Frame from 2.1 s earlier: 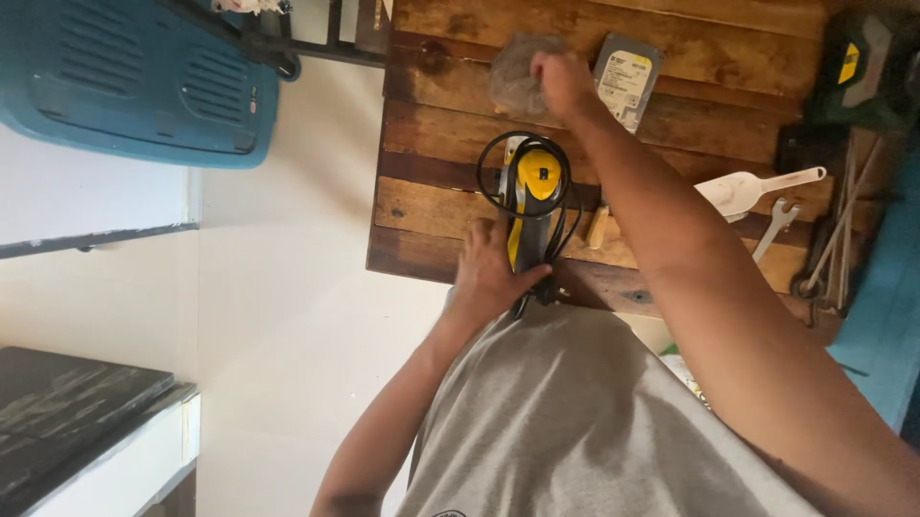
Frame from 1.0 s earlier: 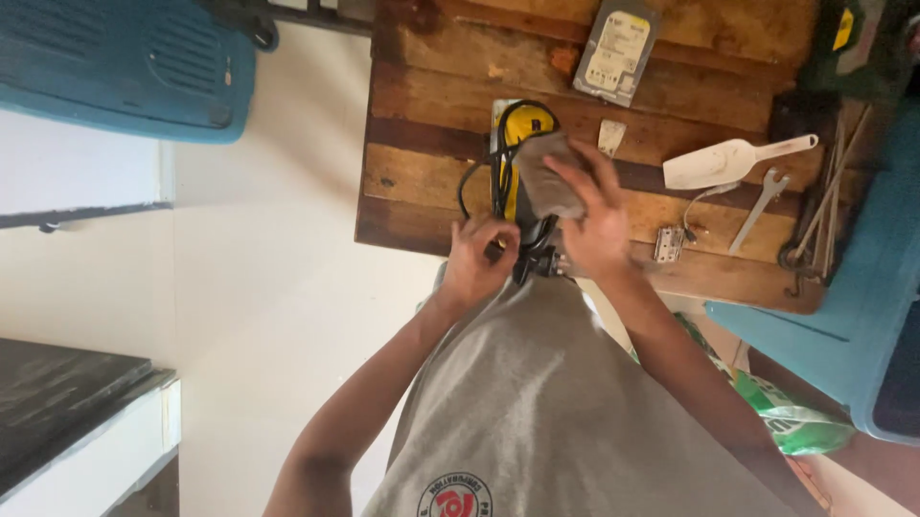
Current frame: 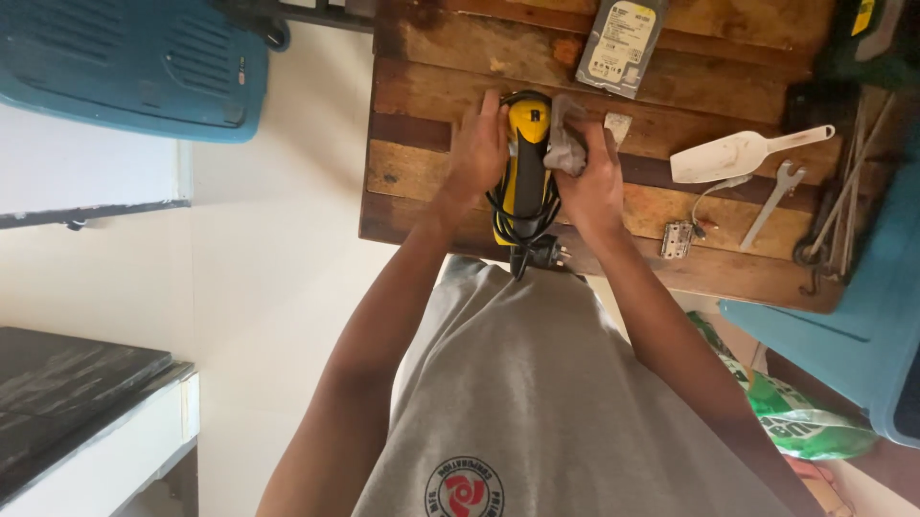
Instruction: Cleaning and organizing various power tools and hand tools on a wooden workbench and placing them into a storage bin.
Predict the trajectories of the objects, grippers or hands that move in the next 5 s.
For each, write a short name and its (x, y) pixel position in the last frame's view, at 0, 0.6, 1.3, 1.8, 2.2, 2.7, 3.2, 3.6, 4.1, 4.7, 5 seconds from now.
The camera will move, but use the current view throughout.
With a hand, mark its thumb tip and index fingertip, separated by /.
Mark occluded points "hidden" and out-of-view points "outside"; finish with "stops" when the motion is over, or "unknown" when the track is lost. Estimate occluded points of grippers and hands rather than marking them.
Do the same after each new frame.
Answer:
yellow and black corded jigsaw: (526, 172) (518, 168) (509, 174) (510, 173) (514, 173) (516, 167) (489, 167) (431, 170) stops
gray cleaning cloth: (566, 141) (556, 166) (557, 173) (556, 173) (568, 172) (527, 101) (581, 132) (545, 132) (448, 235) (518, 135) (488, 140)
left hand: (504, 108)/(502, 91) (496, 219)/(470, 164) (492, 215)/(472, 169) (496, 224)/(482, 191) (497, 209)/(479, 156) (532, 196)/(485, 131) (482, 172)/(467, 133) (388, 158)/(380, 132) (396, 173)/(389, 160) (396, 180)/(401, 174) (398, 178)/(400, 170)
right hand: (561, 164)/(571, 121) (543, 214)/(567, 142) (531, 197)/(545, 172) (534, 200)/(549, 180) (543, 191)/(563, 182) (525, 135)/(521, 93) (591, 151)/(587, 130) (544, 146)/(552, 108) (473, 256)/(434, 246) (544, 160)/(532, 134) (503, 181)/(482, 139)

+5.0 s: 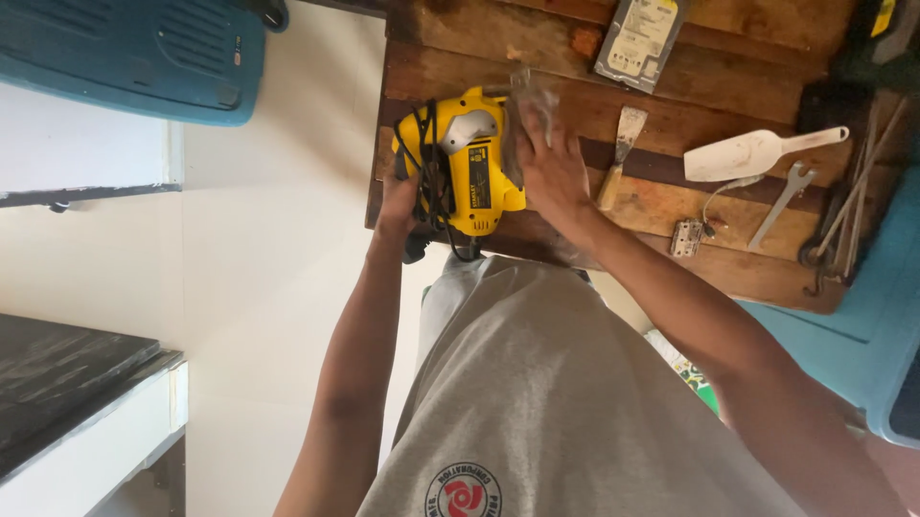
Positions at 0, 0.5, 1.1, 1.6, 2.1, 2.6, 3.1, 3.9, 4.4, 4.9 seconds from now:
yellow and black corded jigsaw: (463, 162) (488, 157) (591, 189) (578, 219) (538, 253) (546, 253) (524, 254) (530, 247) (530, 249) (553, 198)
gray cleaning cloth: (528, 126) (595, 143) (614, 129) (611, 164) (599, 181) (466, 239) (459, 254) (503, 156) (476, 174) (628, 269)
left hand: (427, 162)/(428, 154) (461, 154)/(460, 139) (580, 203)/(596, 161) (602, 234)/(609, 218) (578, 278)/(587, 258) (571, 278)/(581, 263) (562, 269)/(575, 252) (561, 250)/(582, 218) (562, 252)/(578, 220) (564, 207)/(530, 173)
right hand: (539, 170)/(521, 126) (606, 154)/(610, 121) (634, 150)/(627, 131) (625, 175)/(618, 164) (562, 217)/(554, 210) (493, 246)/(456, 251) (485, 247)/(454, 273) (493, 191)/(481, 199) (502, 186)/(475, 202) (636, 243)/(637, 223)

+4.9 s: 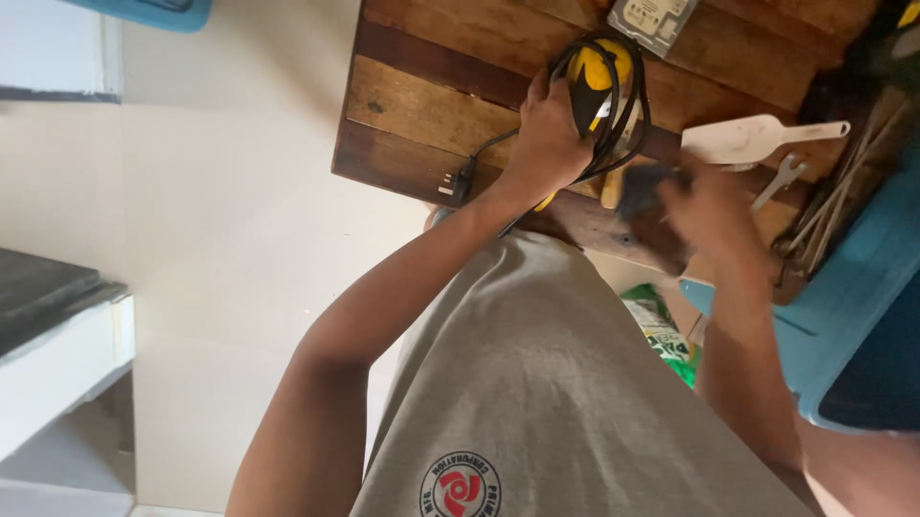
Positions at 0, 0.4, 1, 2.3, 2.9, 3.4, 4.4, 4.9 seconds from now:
yellow and black corded jigsaw: (586, 115) (615, 118) (615, 127) (619, 136) (644, 136) (639, 133) (624, 124) (627, 121)
gray cleaning cloth: (650, 210) (558, 246) (552, 250) (576, 220) (688, 182) (654, 180) (649, 169) (668, 148)
left hand: (598, 127)/(566, 80) (620, 136)/(606, 82) (628, 142)/(610, 91) (625, 154)/(618, 102) (639, 142)/(659, 66) (652, 166)/(637, 89) (608, 154)/(566, 93) (630, 147)/(607, 107)
right hand: (667, 180)/(669, 161) (550, 224)/(551, 212) (565, 216)/(560, 220) (578, 208)/(575, 209) (693, 146)/(709, 134) (672, 114)/(693, 107) (654, 135)/(664, 130) (652, 139)/(660, 138)

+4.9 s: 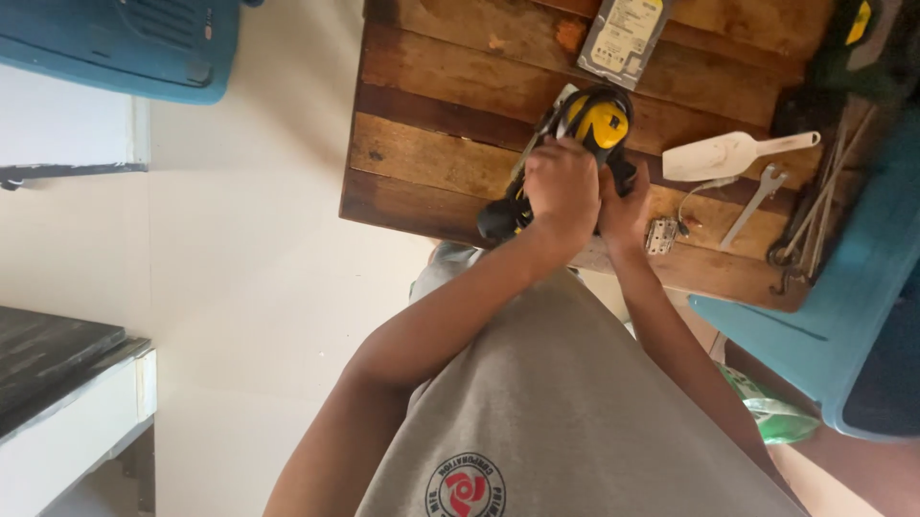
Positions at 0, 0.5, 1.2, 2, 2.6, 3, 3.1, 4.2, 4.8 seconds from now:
yellow and black corded jigsaw: (575, 155) (504, 143) (480, 146) (538, 180) (518, 213) (510, 199) (510, 198) (519, 187) (560, 140)
gray cleaning cloth: (621, 175) (607, 189) (515, 136) (683, 149) (484, 155) (584, 139) (564, 116) (669, 128) (711, 101)
left hand: (578, 180)/(551, 146) (482, 132)/(467, 142) (451, 140)/(451, 140) (497, 212)/(513, 174) (501, 244)/(512, 236) (499, 245)/(512, 235) (499, 245)/(513, 235) (513, 219)/(531, 206) (563, 155)/(561, 101)
right hand: (603, 168)/(613, 166) (655, 166)/(639, 165) (538, 178)/(497, 146) (700, 160)/(710, 148) (492, 180)/(462, 159) (593, 161)/(587, 142) (587, 145)/(577, 118) (695, 110)/(698, 99) (646, 156)/(653, 152)

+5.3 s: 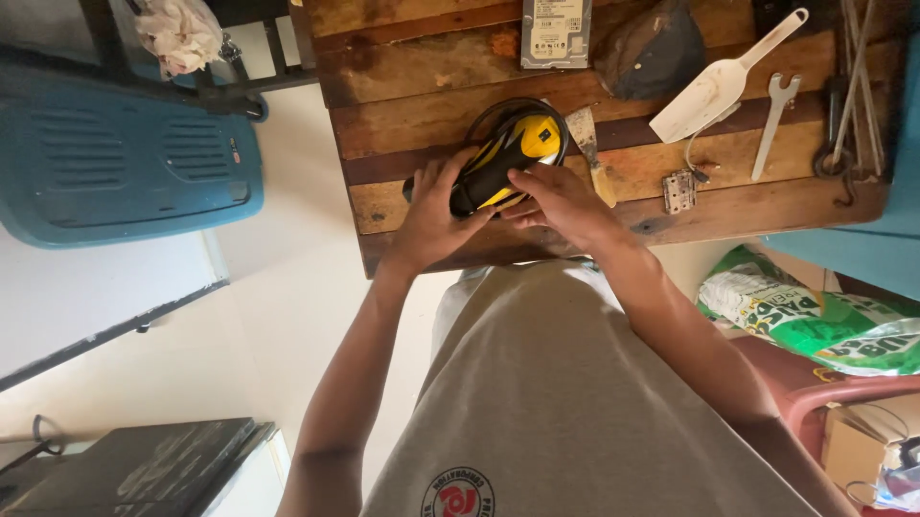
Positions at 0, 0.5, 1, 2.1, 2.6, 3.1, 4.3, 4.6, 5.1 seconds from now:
yellow and black corded jigsaw: (496, 167) (502, 167) (503, 173) (496, 174) (570, 212) (801, 262) outside outside outside
left hand: (493, 214)/(473, 147) (457, 218)/(441, 168) (411, 191)/(416, 189) (483, 256)/(449, 216) (566, 305)/(516, 251) (692, 296)/(678, 275) (919, 169)/(906, 179) (880, 145)/(868, 154) (900, 123)/(892, 132)
right hand: (517, 172)/(508, 181) (499, 158)/(495, 156) (505, 154)/(504, 153) (471, 157)/(481, 150) (591, 193)/(577, 190) (775, 267)/(776, 249) outside outside outside

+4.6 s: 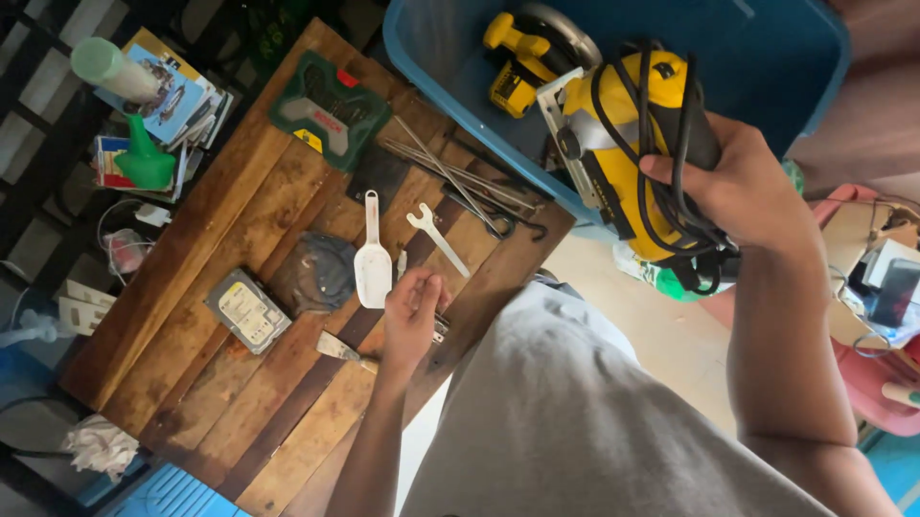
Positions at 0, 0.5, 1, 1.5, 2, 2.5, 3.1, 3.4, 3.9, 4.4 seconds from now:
yellow and black corded jigsaw: (640, 155) (612, 54) (559, 58) (523, 89) (515, 100) (516, 86) stops
left hand: (437, 280)/(441, 283) (447, 242)/(453, 246) (510, 174)/(514, 182) (507, 187)/(512, 196) (506, 195)/(509, 197) (511, 189)/(513, 191) (529, 136)/(527, 135) (527, 152)/(522, 146) (457, 225)/(454, 221) (391, 309)/(392, 303)
right hand: (646, 165)/(648, 141) (611, 71)/(608, 54) (550, 65)/(546, 53) (514, 95)/(514, 78) (508, 108)/(513, 86) (516, 98)/(521, 82) (570, 70)/(568, 49) (551, 79)/(546, 51) (456, 174)/(445, 151) (411, 231)/(384, 210)

